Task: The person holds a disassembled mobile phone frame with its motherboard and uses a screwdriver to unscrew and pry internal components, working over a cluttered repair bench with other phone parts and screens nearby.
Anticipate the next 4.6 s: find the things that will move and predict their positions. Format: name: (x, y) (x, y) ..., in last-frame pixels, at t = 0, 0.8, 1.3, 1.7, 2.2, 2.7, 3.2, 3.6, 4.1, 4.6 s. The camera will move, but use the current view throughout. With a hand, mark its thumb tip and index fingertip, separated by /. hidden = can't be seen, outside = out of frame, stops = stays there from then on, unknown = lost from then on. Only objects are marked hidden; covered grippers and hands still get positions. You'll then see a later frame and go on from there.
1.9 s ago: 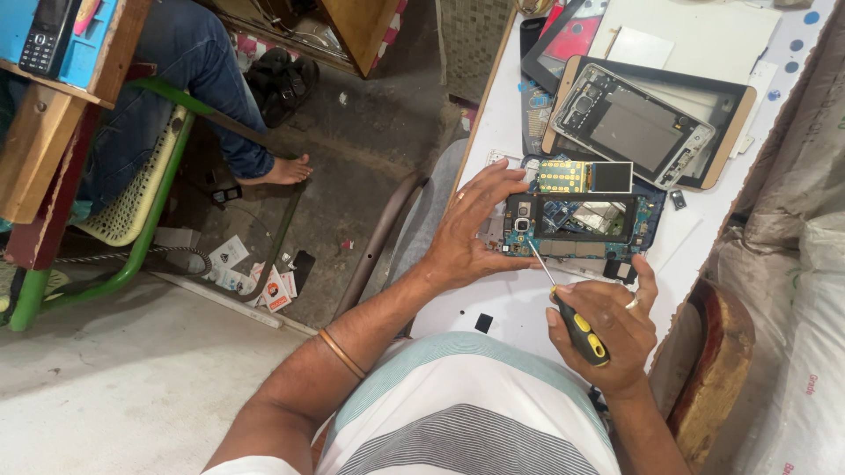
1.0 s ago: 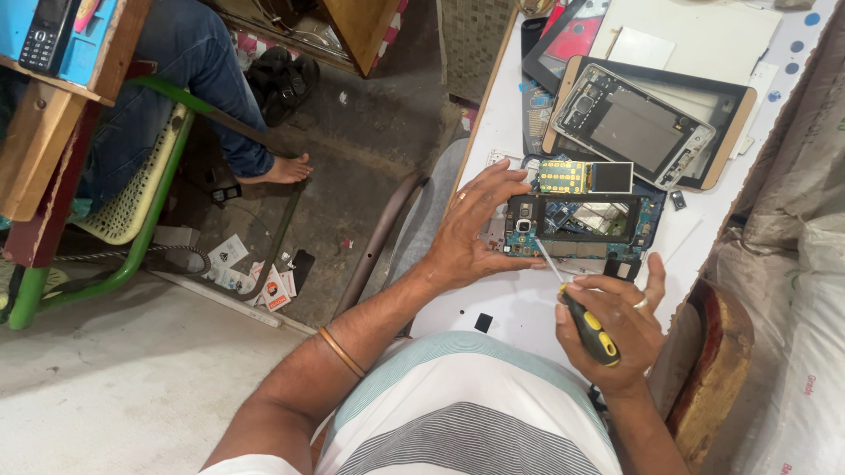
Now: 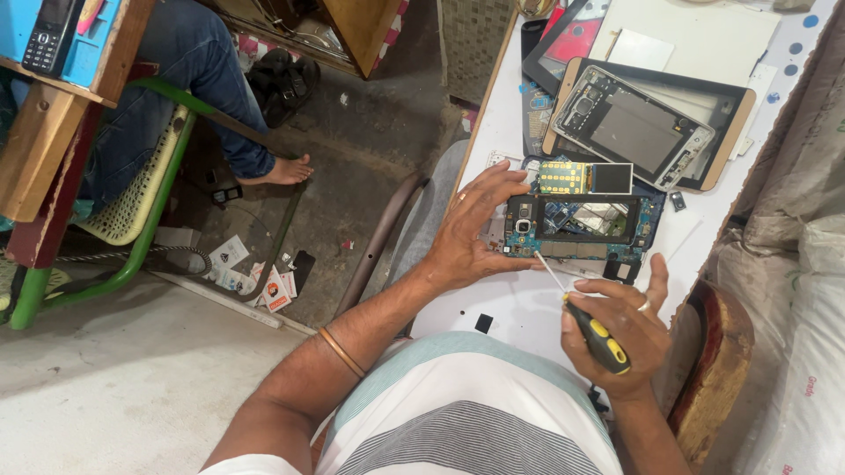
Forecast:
black phone frame with blue motherboard: (580, 228) (578, 226) (578, 226) (576, 225) (574, 221) (568, 221) (558, 213) (555, 212) (553, 215) (559, 233)
black and yellow screwdriver: (584, 319) (570, 324) (563, 326) (560, 328) (559, 327) (574, 332) (633, 313) (638, 314) (700, 300) (661, 286)
left hand: (538, 272)/(528, 189) (538, 272)/(525, 188) (540, 271)/(525, 187) (538, 272)/(525, 187) (536, 270)/(522, 188) (530, 268)/(514, 184) (527, 264)/(507, 178) (525, 262)/(502, 173) (523, 264)/(501, 176) (520, 283)/(511, 188)
right hand: (566, 310)/(573, 303) (551, 314)/(562, 306) (544, 316)/(554, 306) (543, 317)/(551, 310) (543, 315)/(551, 308) (560, 317)/(572, 312) (615, 302)/(631, 289) (622, 302)/(638, 289) (687, 308)/(707, 284) (614, 289)/(651, 275)

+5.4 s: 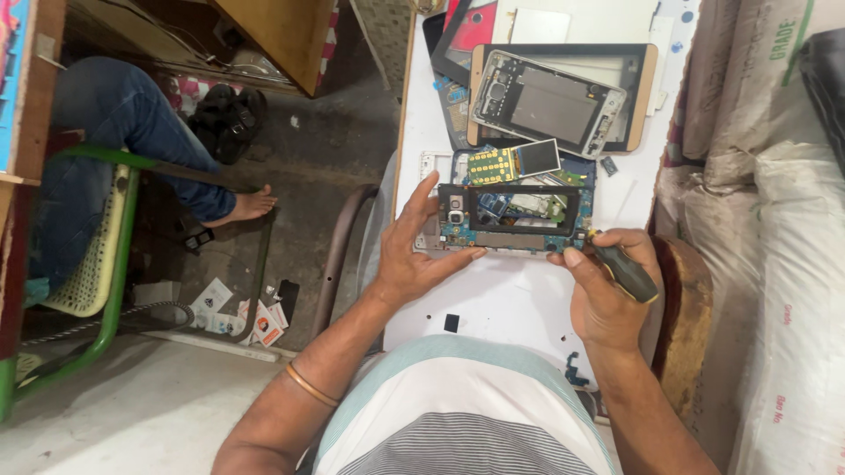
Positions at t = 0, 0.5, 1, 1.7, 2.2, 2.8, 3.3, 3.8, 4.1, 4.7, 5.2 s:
black phone frame with blue motherboard: (512, 218) (504, 225) (491, 219) (510, 234) (512, 231) (495, 223) (493, 221) (498, 220) (491, 221) (487, 220) (483, 221)
black and yellow screwdriver: (605, 251) (593, 256) (583, 259) (559, 277) (555, 277) (639, 246) (585, 250) (589, 255) (581, 252) (580, 254) (649, 259)
left hand: (481, 254)/(436, 170) (499, 271)/(497, 231) (485, 248)/(493, 258) (499, 266)/(506, 267) (501, 266)/(512, 253) (484, 247)/(498, 246) (481, 245)/(494, 246) (492, 253)/(500, 249) (488, 244)/(496, 245) (482, 243)/(493, 243) (479, 243)/(491, 238)
right hand: (573, 254)/(600, 241) (569, 258)/(592, 243) (549, 263)/(575, 248) (521, 271)/(544, 271) (520, 276)/(538, 276) (598, 239)/(635, 228) (555, 265)/(576, 241) (557, 262)/(575, 247) (561, 257)/(570, 244) (543, 268)/(566, 246) (662, 278)/(634, 242)

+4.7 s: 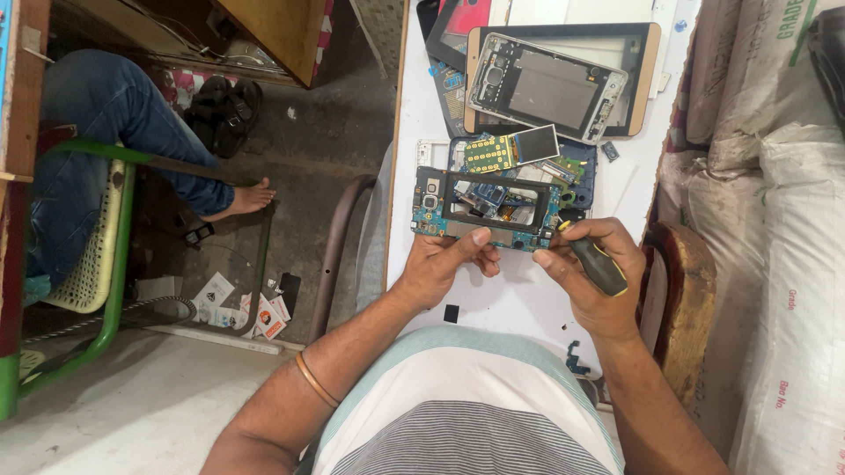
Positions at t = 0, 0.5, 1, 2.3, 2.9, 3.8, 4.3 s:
black phone frame with blue motherboard: (486, 210) (482, 211) (482, 212) (484, 216) (482, 216) (500, 219) (518, 234)
black and yellow screwdriver: (581, 243) (651, 247) (643, 255) (621, 280) (608, 267) (589, 261) (553, 279)
left hand: (481, 233)/(493, 233) (478, 234)/(490, 228) (476, 235)/(488, 227) (484, 243)/(494, 244) (481, 241)/(491, 244) (499, 249)/(506, 250) (513, 265)/(521, 258)
right hand: (543, 257)/(566, 235) (664, 266)/(636, 230) (641, 250)/(615, 243) (598, 260)/(605, 243) (589, 254)/(597, 236) (564, 254)/(587, 237) (527, 272)/(546, 251)

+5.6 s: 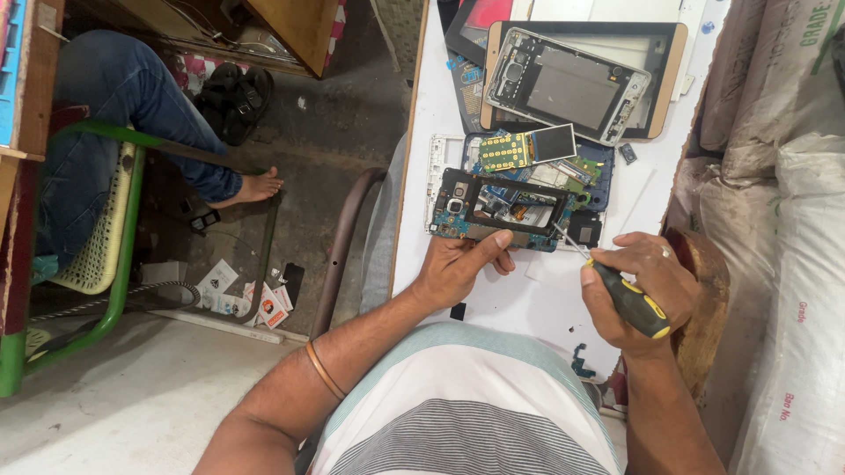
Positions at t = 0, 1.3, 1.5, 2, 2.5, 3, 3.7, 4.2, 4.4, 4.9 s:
black phone frame with blue motherboard: (502, 210) (520, 233) (511, 214) (514, 211) (525, 225) (520, 224) (501, 206) (521, 221) (531, 237) (526, 232)
black and yellow screwdriver: (611, 282) (586, 273) (615, 264) (585, 261) (566, 271) (570, 267) (610, 273) (616, 268) (586, 273) (585, 267)
left hand: (502, 238)/(513, 238) (515, 255)/(520, 260) (504, 238)/(516, 245) (509, 242)/(521, 241) (523, 255)/(529, 255) (519, 252)/(525, 252) (503, 234)/(514, 237) (514, 249)/(520, 251) (525, 264)/(529, 265) (519, 259)/(522, 264)
right hand: (593, 265)/(602, 255) (563, 268)/(579, 246) (591, 250)/(609, 236) (564, 257)/(584, 233) (541, 268)/(559, 242) (552, 261)/(566, 240) (591, 258)/(600, 244) (600, 264)/(591, 248) (568, 277)/(565, 254) (567, 264)/(581, 242)

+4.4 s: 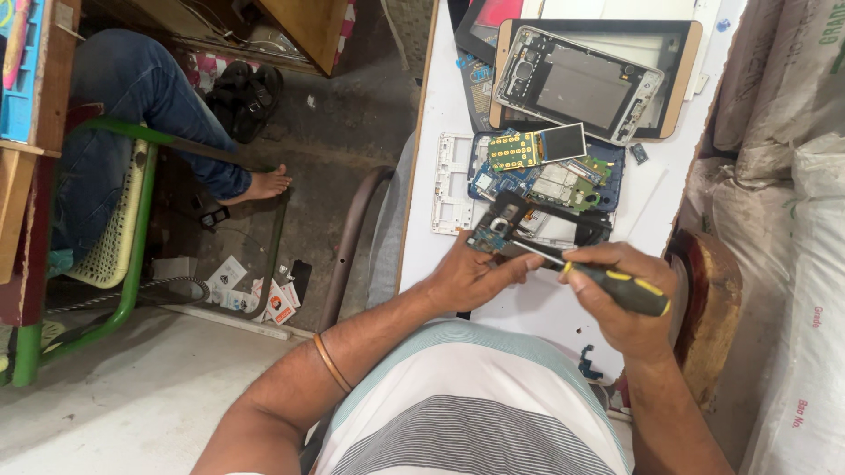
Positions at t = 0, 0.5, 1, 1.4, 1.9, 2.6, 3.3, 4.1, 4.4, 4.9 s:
black phone frame with blue motherboard: (539, 237) (534, 232) (521, 211) (527, 215) (530, 214) (529, 215) (522, 213) (538, 218) (545, 215) (531, 208)
black and yellow screwdriver: (594, 274) (593, 268) (657, 237) (622, 246) (629, 245) (628, 243) (657, 236) (615, 250) (623, 248) (614, 243)
left hand: (533, 264)/(537, 265) (527, 259)/(530, 264) (511, 239)/(527, 242) (514, 242)/(527, 245) (522, 256)/(530, 251) (512, 250)/(527, 249) (506, 240)/(524, 248) (521, 259)/(529, 246) (510, 239)/(526, 244) (501, 229)/(520, 236)
right hand: (576, 278)/(574, 255) (575, 264)/(590, 243) (629, 232)/(651, 216) (596, 244)/(617, 223) (600, 242)/(621, 228) (601, 242)/(621, 221) (635, 230)/(646, 218) (569, 256)/(593, 226) (577, 254)/(602, 223) (586, 250)/(598, 217)

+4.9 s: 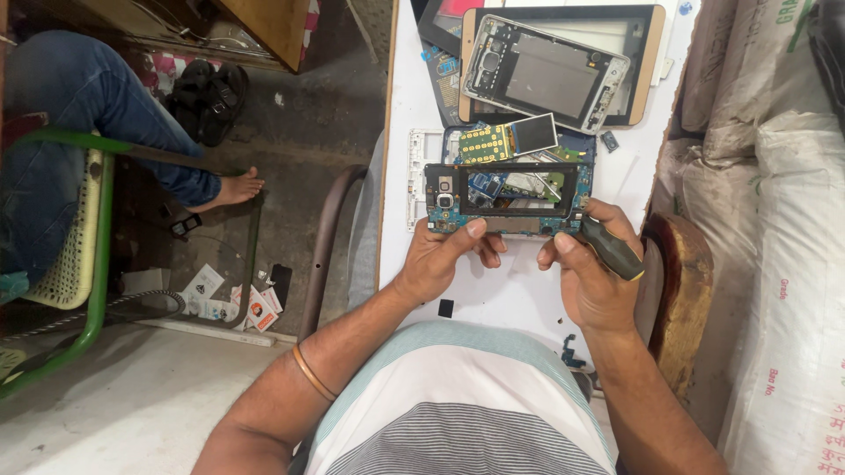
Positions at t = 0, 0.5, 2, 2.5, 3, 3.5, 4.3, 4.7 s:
black phone frame with blue motherboard: (507, 201) (509, 204) (500, 198) (497, 192) (496, 190) (511, 209) (511, 218) (511, 221)
black and yellow screwdriver: (590, 231) (598, 234) (609, 232) (596, 234) (595, 236) (612, 225) (619, 218) (630, 221)
left hand: (478, 224)/(497, 229) (480, 230)/(498, 233) (476, 228)/(493, 233) (471, 220)/(491, 225) (470, 219)/(491, 221) (484, 235)/(496, 244) (482, 240)/(492, 247) (482, 243)/(494, 248)
right hand: (564, 240)/(573, 206) (565, 237)/(578, 212) (579, 234)/(596, 205) (574, 231)/(582, 209) (570, 229)/(578, 209) (588, 224)/(601, 198) (600, 217)/(606, 195) (592, 224)/(619, 196)

